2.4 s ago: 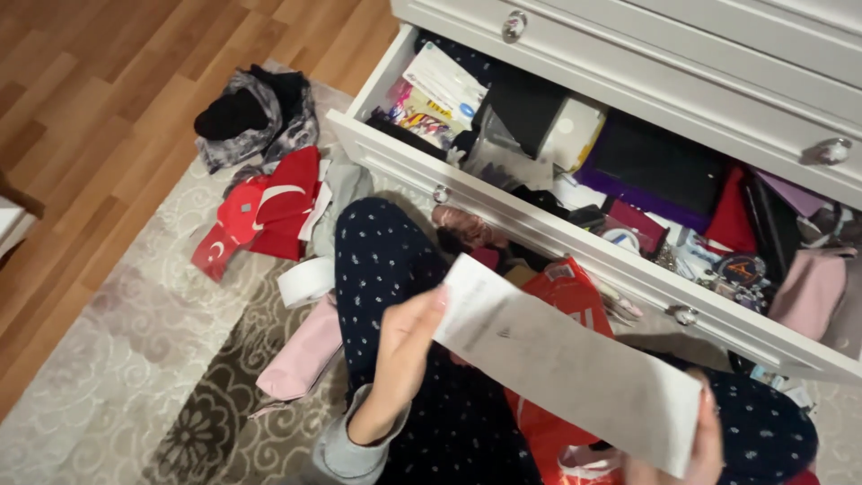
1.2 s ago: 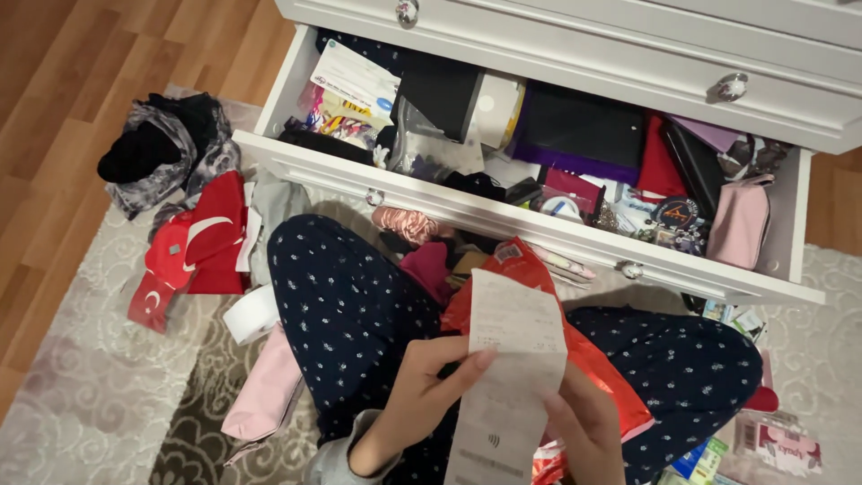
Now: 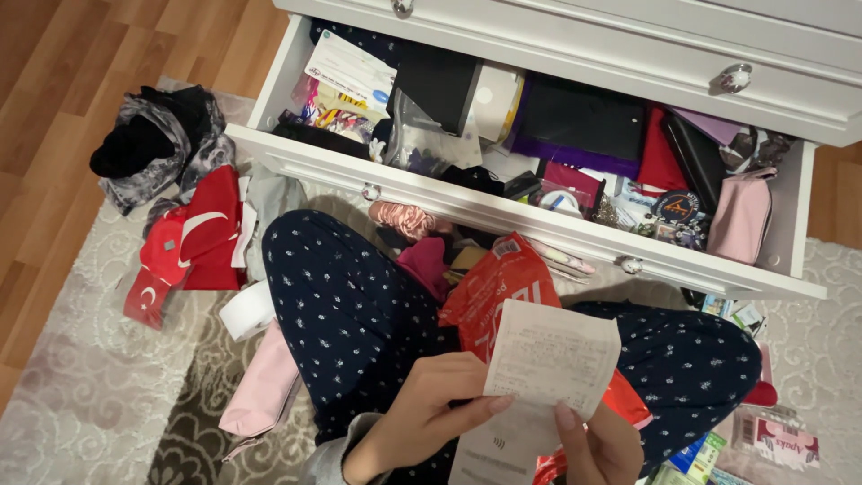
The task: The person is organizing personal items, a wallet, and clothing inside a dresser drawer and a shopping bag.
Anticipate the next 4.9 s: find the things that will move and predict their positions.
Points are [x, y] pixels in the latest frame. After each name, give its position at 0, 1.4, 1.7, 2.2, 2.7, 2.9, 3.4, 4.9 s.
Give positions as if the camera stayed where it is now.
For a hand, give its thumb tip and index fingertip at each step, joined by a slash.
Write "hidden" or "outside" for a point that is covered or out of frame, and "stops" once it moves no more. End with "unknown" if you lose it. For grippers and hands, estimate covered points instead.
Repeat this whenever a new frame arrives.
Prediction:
white paper receipt: [531, 404] [540, 404] [539, 402] [542, 403] [544, 406] [547, 409] stops
left hand: [504, 406]/[508, 393] [507, 411]/[505, 408] [508, 411]/[507, 406] [507, 412]/[509, 408] [504, 423]/[498, 421] [507, 429]/[502, 426] [511, 435]/[466, 436] [512, 442]/[500, 433]
right hand: [565, 408]/[563, 379] [567, 422]/[561, 393] [566, 417]/[559, 393] [565, 421]/[560, 394] [565, 430]/[559, 404] [566, 431]/[562, 403] [566, 429]/[565, 399] [566, 431]/[560, 409]

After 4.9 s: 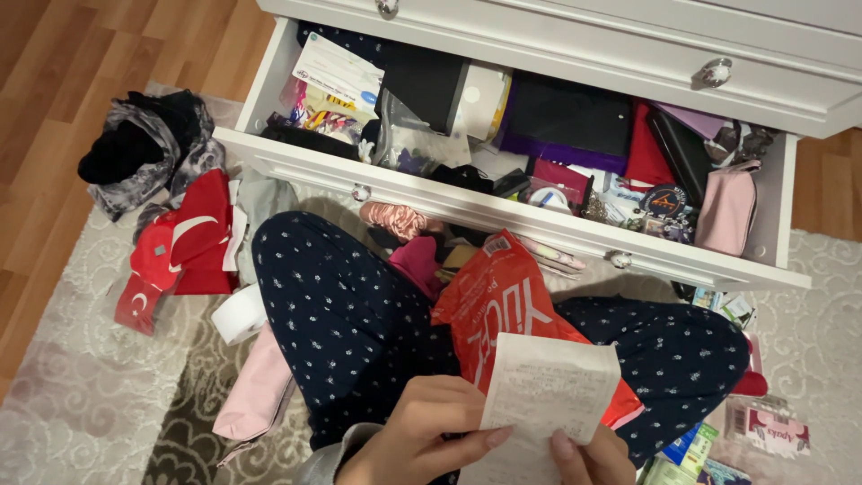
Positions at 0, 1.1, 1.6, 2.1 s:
white paper receipt: [539, 415] [552, 418] [555, 420] [568, 434]
left hand: [503, 443]/[491, 434] [524, 422]/[532, 412] [529, 425]/[543, 410] [544, 408]/[556, 393]
right hand: [561, 431]/[555, 409] [569, 444]/[566, 416] [572, 448]/[568, 419] outside/[605, 453]

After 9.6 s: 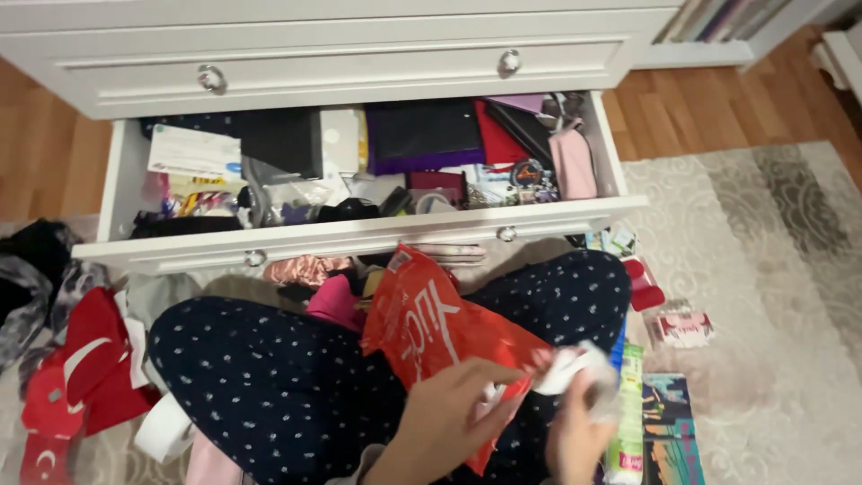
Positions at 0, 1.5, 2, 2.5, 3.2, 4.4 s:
red plastic shopping bag: [444, 337] [429, 316] hidden hidden [418, 298] [418, 298]
purple and black flat case: [424, 136] [424, 136] [407, 129] [413, 120] [402, 107] [423, 128]
left hand: [521, 415]/[509, 382] [458, 374]/[463, 372] unknown
right hand: [582, 373]/[571, 356] [492, 262]/[493, 258] [445, 167]/[423, 124] [439, 152]/[427, 120] [443, 117]/[439, 100] [431, 145]/[429, 146]

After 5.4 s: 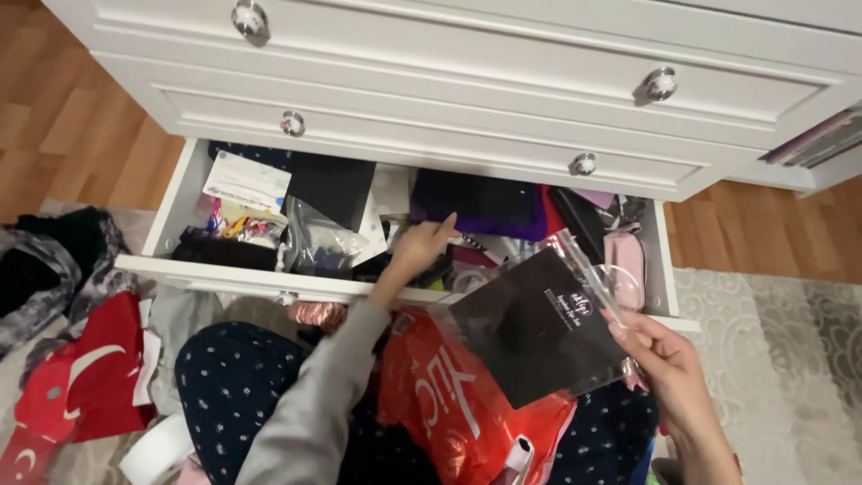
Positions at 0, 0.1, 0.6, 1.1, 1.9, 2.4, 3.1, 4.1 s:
clear zip pouch with black card: [539, 327] [534, 329] [523, 393] [532, 445] [504, 428] [468, 431] [439, 448] outside
left hand: [457, 218]/[458, 239] [448, 238]/[468, 254] [425, 422]/[440, 389] [416, 479]/[437, 444] [413, 468]/[419, 440] [385, 430]/[391, 420] [380, 455]/[371, 463] [408, 455]/[409, 433]
right hand: [618, 335]/[606, 315] [618, 338]/[603, 319] [633, 376]/[624, 341] [650, 418]/[640, 378] [604, 389]/[597, 357] [544, 439]/[545, 430] [515, 420]/[527, 431] [495, 437]/[482, 416]

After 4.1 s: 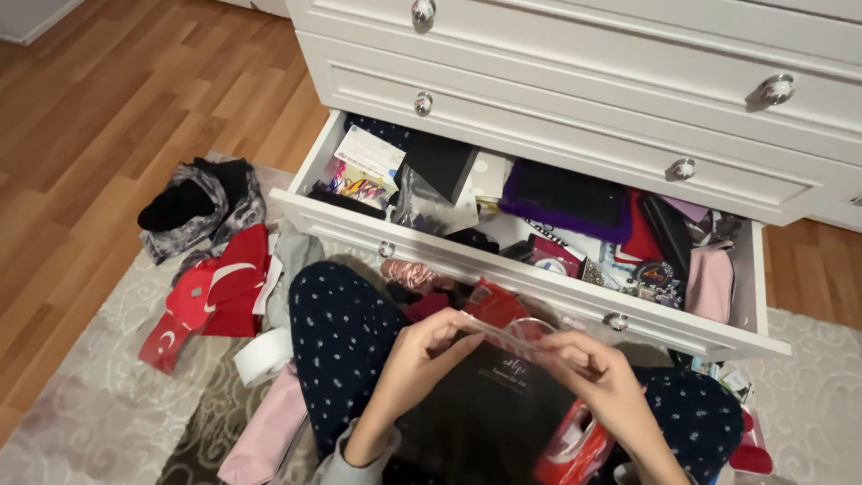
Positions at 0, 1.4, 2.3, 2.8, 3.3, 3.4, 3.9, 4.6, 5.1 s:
clear zip pouch with black card: [492, 397] [497, 422] [489, 421] [471, 407] [494, 421] [502, 407] [515, 397] [487, 392] [488, 396]
left hand: [479, 345]/[481, 330] [471, 386]/[481, 374] [460, 383]/[446, 376] [465, 397]/[469, 392] [471, 393]/[477, 385] [473, 405]/[480, 399] [482, 416]/[482, 410] [465, 365]/[461, 354] [465, 370]/[458, 356]
right hand: [551, 361]/[541, 344] [553, 408]/[544, 380] [530, 431]/[521, 394] [513, 436]/[509, 394] [528, 373]/[510, 353] [539, 366]/[520, 348] [567, 369]/[549, 345] [552, 392]/[551, 357] [555, 388]/[559, 377]

